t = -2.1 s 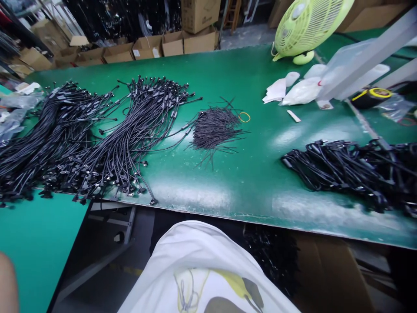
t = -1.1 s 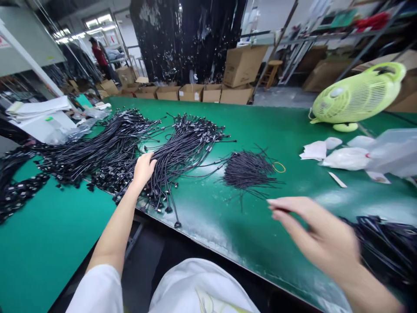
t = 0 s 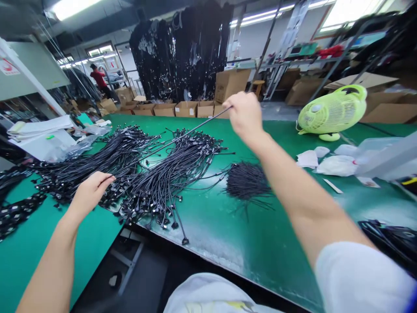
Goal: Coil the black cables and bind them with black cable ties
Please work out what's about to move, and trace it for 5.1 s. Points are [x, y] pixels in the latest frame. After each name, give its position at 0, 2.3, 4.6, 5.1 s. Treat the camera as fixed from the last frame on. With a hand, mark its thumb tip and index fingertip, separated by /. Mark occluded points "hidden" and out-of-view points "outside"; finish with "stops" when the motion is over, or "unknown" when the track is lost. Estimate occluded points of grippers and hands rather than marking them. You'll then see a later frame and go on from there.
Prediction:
black cable: [173, 142] [242, 212] hidden hidden
left hand: [115, 179]/[117, 179] [235, 208]/[243, 225] unknown
right hand: [226, 108]/[223, 115] [255, 205]/[247, 205] unknown

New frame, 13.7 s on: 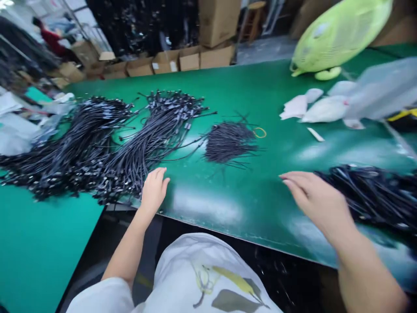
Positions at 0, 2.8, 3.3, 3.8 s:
black cable: hidden [168, 78] [180, 133] [191, 180]
right hand: [290, 184]/[276, 180] [196, 50]/[189, 55] [197, 193]/[204, 189] [261, 172]/[255, 166]

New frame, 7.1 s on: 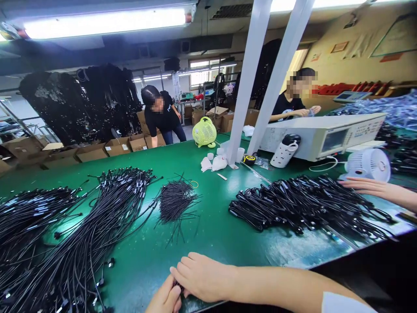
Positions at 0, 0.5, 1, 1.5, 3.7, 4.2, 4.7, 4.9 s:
black cable: [178, 286] [184, 290] [190, 294] hidden [192, 243] [170, 232] [179, 237] [167, 259]
right hand: [182, 294]/[176, 273] [186, 274]/[187, 274] unknown

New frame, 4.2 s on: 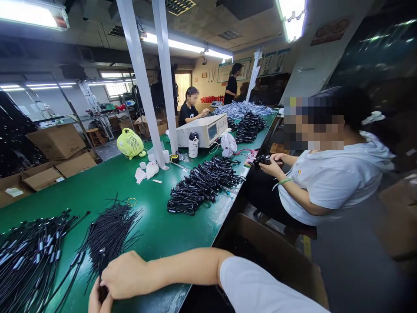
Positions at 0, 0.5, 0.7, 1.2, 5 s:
black cable: [103, 285] [115, 283] outside outside hidden
right hand: [102, 289]/[108, 287] [116, 279]/[118, 283] outside outside unknown

